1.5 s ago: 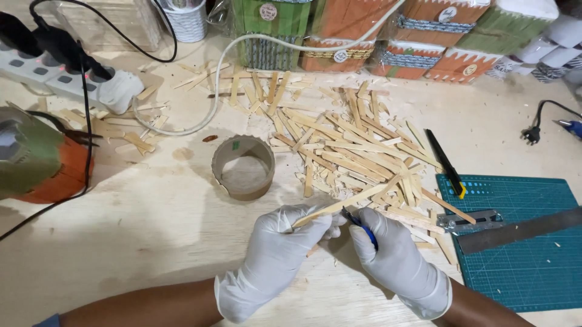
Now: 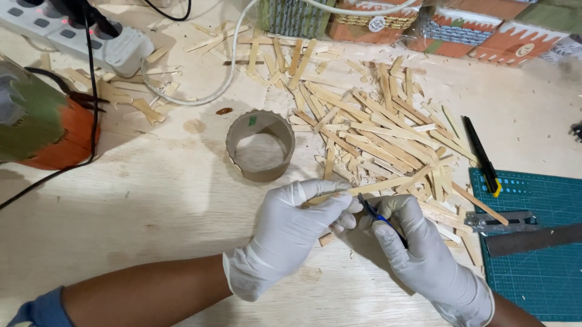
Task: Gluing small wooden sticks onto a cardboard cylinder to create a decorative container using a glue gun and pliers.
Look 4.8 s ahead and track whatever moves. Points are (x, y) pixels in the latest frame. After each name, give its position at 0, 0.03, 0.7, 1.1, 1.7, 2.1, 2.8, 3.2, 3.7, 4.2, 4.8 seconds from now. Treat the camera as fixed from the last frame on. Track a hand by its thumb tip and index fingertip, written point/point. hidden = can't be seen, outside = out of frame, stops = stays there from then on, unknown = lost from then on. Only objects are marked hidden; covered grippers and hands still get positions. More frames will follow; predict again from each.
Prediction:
blue-handled cutting pliers: (379, 218) (380, 218) (404, 214) (403, 201) (393, 219) (388, 215) (382, 214) (386, 215) (386, 220) (387, 225) (385, 229)
pointed wooden stick: (353, 191) (353, 191) (347, 216) (373, 189) (368, 190) (358, 189) (356, 186) (358, 190) (359, 196) (360, 200) (367, 207)
left hand: (347, 196)/(352, 187) (347, 195)/(351, 188) (355, 219)/(359, 209) (367, 228)/(368, 199) (346, 202)/(346, 203) (342, 200)/(350, 194) (340, 198)/(348, 195) (342, 203)/(349, 201) (342, 209)/(352, 199) (345, 211)/(354, 204) (347, 219)/(358, 212)
right hand: (378, 228)/(383, 222) (378, 228)/(383, 221) (380, 227)/(386, 206) (375, 219)/(380, 211) (382, 226)/(376, 198) (382, 224)/(372, 196) (384, 223)/(387, 221) (382, 222)/(388, 222) (381, 223)/(388, 218) (379, 230)/(367, 214) (374, 228)/(377, 233)

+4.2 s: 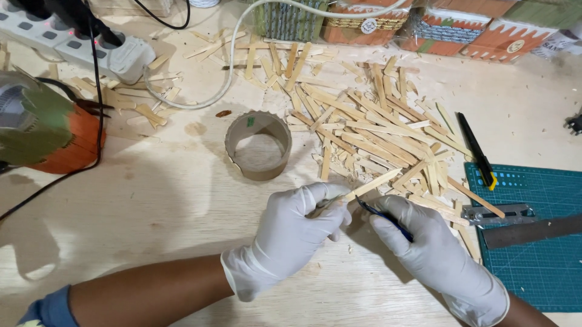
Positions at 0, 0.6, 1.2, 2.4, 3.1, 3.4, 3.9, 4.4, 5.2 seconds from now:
blue-handled cutting pliers: (383, 217) (383, 221) (381, 218) (384, 221) (382, 222) (380, 219) (373, 215) (362, 212) (379, 205)
pointed wooden stick: (356, 193) (362, 199) (354, 189) (356, 194) (357, 198) (355, 197) (352, 191) (336, 191) (350, 178)
left hand: (341, 204)/(350, 196) (343, 211)/(353, 204) (340, 202)/(351, 197) (340, 209)/(355, 196) (343, 209)/(353, 207) (339, 207)/(351, 208) (363, 224)/(348, 188) (357, 227)/(347, 208) (339, 184)/(338, 175)
right hand: (375, 222)/(364, 208) (371, 221)/(375, 226) (370, 224)/(386, 211) (372, 224)/(386, 217) (368, 223)/(370, 211) (366, 219)/(367, 204) (361, 217)/(370, 220) (348, 218)/(360, 216) (362, 219)/(371, 198)

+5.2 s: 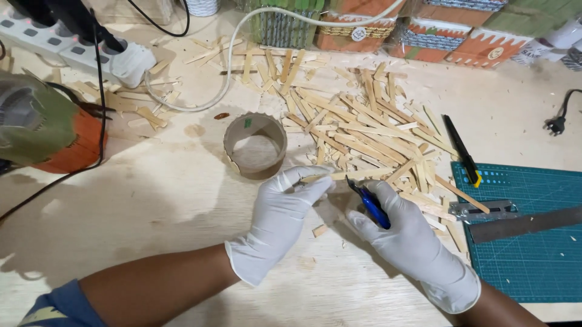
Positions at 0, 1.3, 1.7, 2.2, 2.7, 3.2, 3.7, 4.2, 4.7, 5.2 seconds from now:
blue-handled cutting pliers: (369, 203) (444, 197) (414, 185) (394, 198) (389, 205) (389, 196) (386, 177) (409, 194) stops
pointed wooden stick: (341, 176) (355, 195) (338, 186) (340, 206) (347, 195) (332, 182) (331, 174) (335, 183) (307, 199) (315, 213)
pointed wooden stick offcut: hidden hidden (374, 198) (361, 249) stops
left hand: (331, 182)/(330, 173) (347, 200)/(342, 211) (344, 195)/(342, 195) (346, 213)/(345, 200) (357, 213)/(353, 203) (351, 187)/(350, 192) (346, 191)/(345, 185) (342, 192)/(339, 180) (312, 218)/(316, 216) (315, 236)/(306, 233)
right hand: (354, 216)/(362, 196) (393, 192)/(418, 183) (378, 191)/(389, 176) (362, 202)/(368, 193) (362, 206)/(368, 198) (355, 197)/(363, 175) (374, 182)/(382, 158) (357, 193)/(365, 188) (358, 195)/(366, 193) (322, 206)/(322, 193)

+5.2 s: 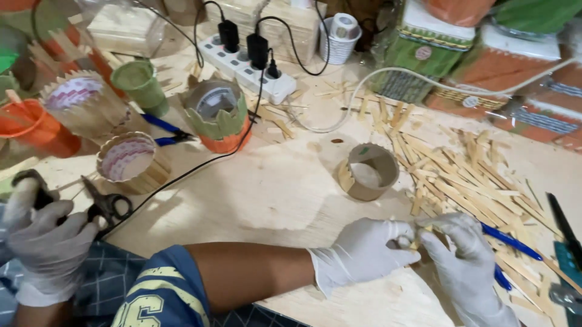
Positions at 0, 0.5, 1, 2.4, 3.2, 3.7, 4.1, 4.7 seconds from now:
pointed wooden stick: (416, 238) (418, 233) outside (235, 323) (332, 153) (323, 154) (326, 161) (329, 170)
black hot glue gun: (38, 193) (38, 193) (38, 193) (47, 166) (407, 206) (380, 203) (371, 199) (378, 193)
left hand: (417, 256)/(406, 253) (415, 253)/(413, 243) outside (216, 315)/(227, 307) (334, 170)/(328, 164) (320, 168)/(322, 161) (320, 177)/(313, 148) (323, 184)/(320, 173)
right hand: (421, 235)/(425, 223) (418, 235)/(426, 228) (448, 240)/(429, 233) (145, 167)/(177, 142) (377, 222)/(371, 217) (363, 224)/(359, 218) (362, 224)/(359, 235) (372, 219)/(365, 203)

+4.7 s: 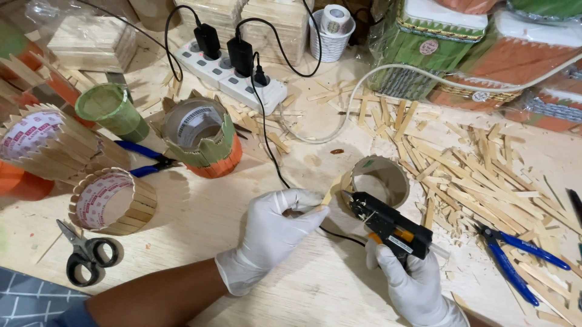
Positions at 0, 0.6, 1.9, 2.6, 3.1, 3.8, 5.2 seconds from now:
pointed wooden stick: (331, 193) (332, 194) (333, 196) (331, 197) (324, 188) (243, 219) outside
black hot glue gun: (391, 227) (383, 228) (384, 231) (381, 232) (372, 224) (296, 256) (280, 255)
left hand: (326, 211)/(322, 198) (327, 214)/(324, 211) (327, 218)/(326, 214) (327, 220)/(325, 215) (320, 205)/(316, 201) (248, 260)/(231, 229) outside
right hand: (384, 249)/(375, 229) (375, 250)/(368, 270) (372, 248)/(368, 267) (368, 248)/(367, 269) (363, 244)/(369, 268) (314, 271)/(308, 240) outside

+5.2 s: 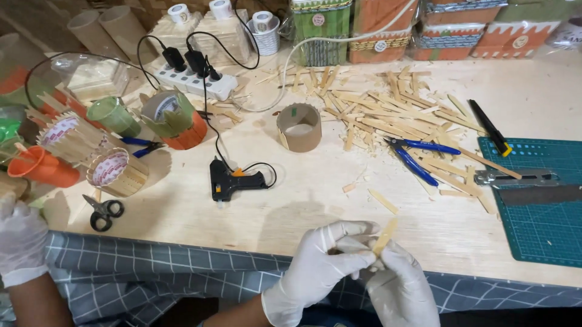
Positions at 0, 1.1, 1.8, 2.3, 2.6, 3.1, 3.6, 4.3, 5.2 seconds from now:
pointed wooden stick: (385, 237) (419, 227) (360, 235) (347, 237) (348, 236) (337, 228) (335, 225) (339, 229) (340, 233)
cardboard cylinder partly covered with sticks: (299, 127) (322, 144) (349, 213) (345, 212) (346, 212) (331, 204) (337, 207) (339, 208) (344, 211)
left hand: (373, 256)/(376, 229) (330, 163)/(316, 162) (348, 243)/(355, 215) (342, 241)/(348, 226) (341, 241)/(343, 230) (325, 220)/(347, 212) (326, 218)/(347, 205) (324, 218)/(346, 208) (330, 224)/(343, 226)
right hand: (381, 245)/(367, 248) (424, 241)/(421, 247) (373, 239)/(377, 237) (367, 245)/(368, 247) (364, 244)/(367, 248) (358, 243)/(358, 241) (354, 238)/(352, 234) (360, 243)/(376, 232) (358, 244)/(379, 221)

